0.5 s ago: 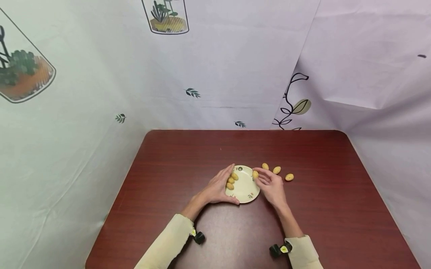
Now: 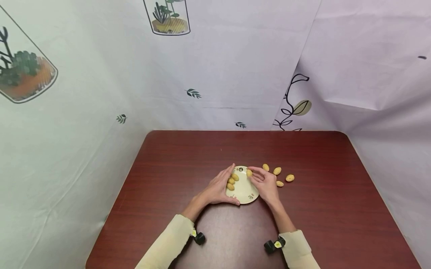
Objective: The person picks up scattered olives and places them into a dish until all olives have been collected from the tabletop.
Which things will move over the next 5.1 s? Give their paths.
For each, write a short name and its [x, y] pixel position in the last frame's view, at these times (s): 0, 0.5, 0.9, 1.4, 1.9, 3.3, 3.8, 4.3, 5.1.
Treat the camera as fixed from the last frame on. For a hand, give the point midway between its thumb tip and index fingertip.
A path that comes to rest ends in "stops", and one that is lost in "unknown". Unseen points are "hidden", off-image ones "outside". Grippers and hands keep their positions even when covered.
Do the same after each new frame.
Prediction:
yellow olive: [249, 173] [247, 173] [244, 174] [240, 174] stops
right hand: [246, 175] [243, 174] [240, 174] [238, 174] [237, 174] [238, 174] [247, 170] [269, 167] [280, 181]

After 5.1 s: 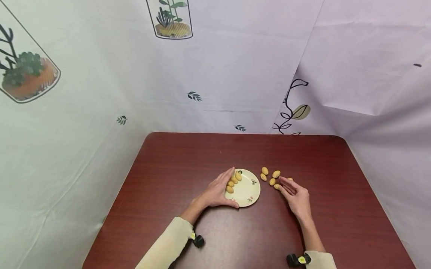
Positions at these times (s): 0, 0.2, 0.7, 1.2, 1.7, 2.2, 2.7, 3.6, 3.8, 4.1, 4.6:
yellow olive: [277, 187] [277, 187] [278, 187] [278, 187] [278, 187] [278, 185] [274, 181] [251, 174] [248, 174] [246, 175] [243, 175]
right hand: [279, 184] [279, 185] [277, 186] [278, 187] [278, 187] [277, 186] [273, 182] [250, 175] [246, 175] [243, 176] [240, 176]

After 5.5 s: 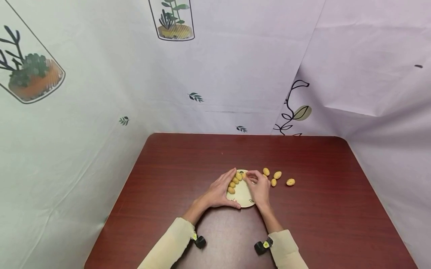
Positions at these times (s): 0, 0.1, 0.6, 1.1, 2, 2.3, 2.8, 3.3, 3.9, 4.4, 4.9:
right hand: [243, 177] [244, 176] [254, 172] [277, 168] [290, 179] stops

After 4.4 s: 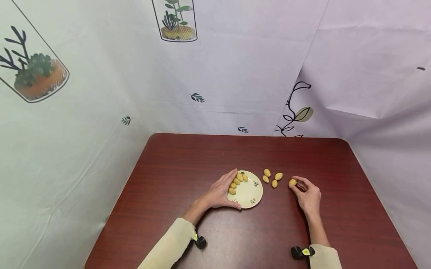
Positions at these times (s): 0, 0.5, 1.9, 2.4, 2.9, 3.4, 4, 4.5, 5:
yellow olive: [292, 182] [292, 181] [249, 180] [247, 183] [245, 183] stops
right hand: [291, 182] [290, 181] [247, 182] [244, 185] [242, 185] [241, 185] [242, 184] [244, 184] [251, 181]

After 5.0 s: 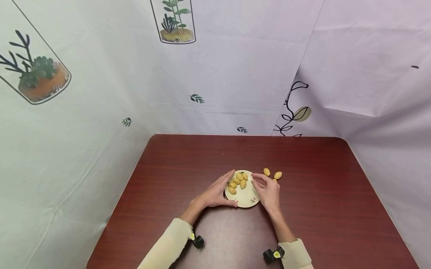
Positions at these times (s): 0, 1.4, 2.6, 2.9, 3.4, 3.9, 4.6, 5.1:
yellow olive: [278, 175] [278, 175] [277, 174] [277, 175] [277, 174] [279, 173] [274, 170] [265, 171]
right hand: [250, 180] [279, 175] [278, 173] [278, 173] [278, 174] [279, 173] [274, 169] [263, 171]

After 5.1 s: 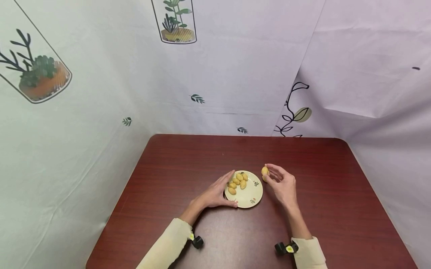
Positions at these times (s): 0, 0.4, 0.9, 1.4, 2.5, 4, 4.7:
yellow olive: [265, 171] [255, 176] [245, 184] [241, 188] [237, 190] stops
right hand: [263, 172] [253, 177] [243, 186] [237, 190] [236, 191] [265, 179] [272, 181]

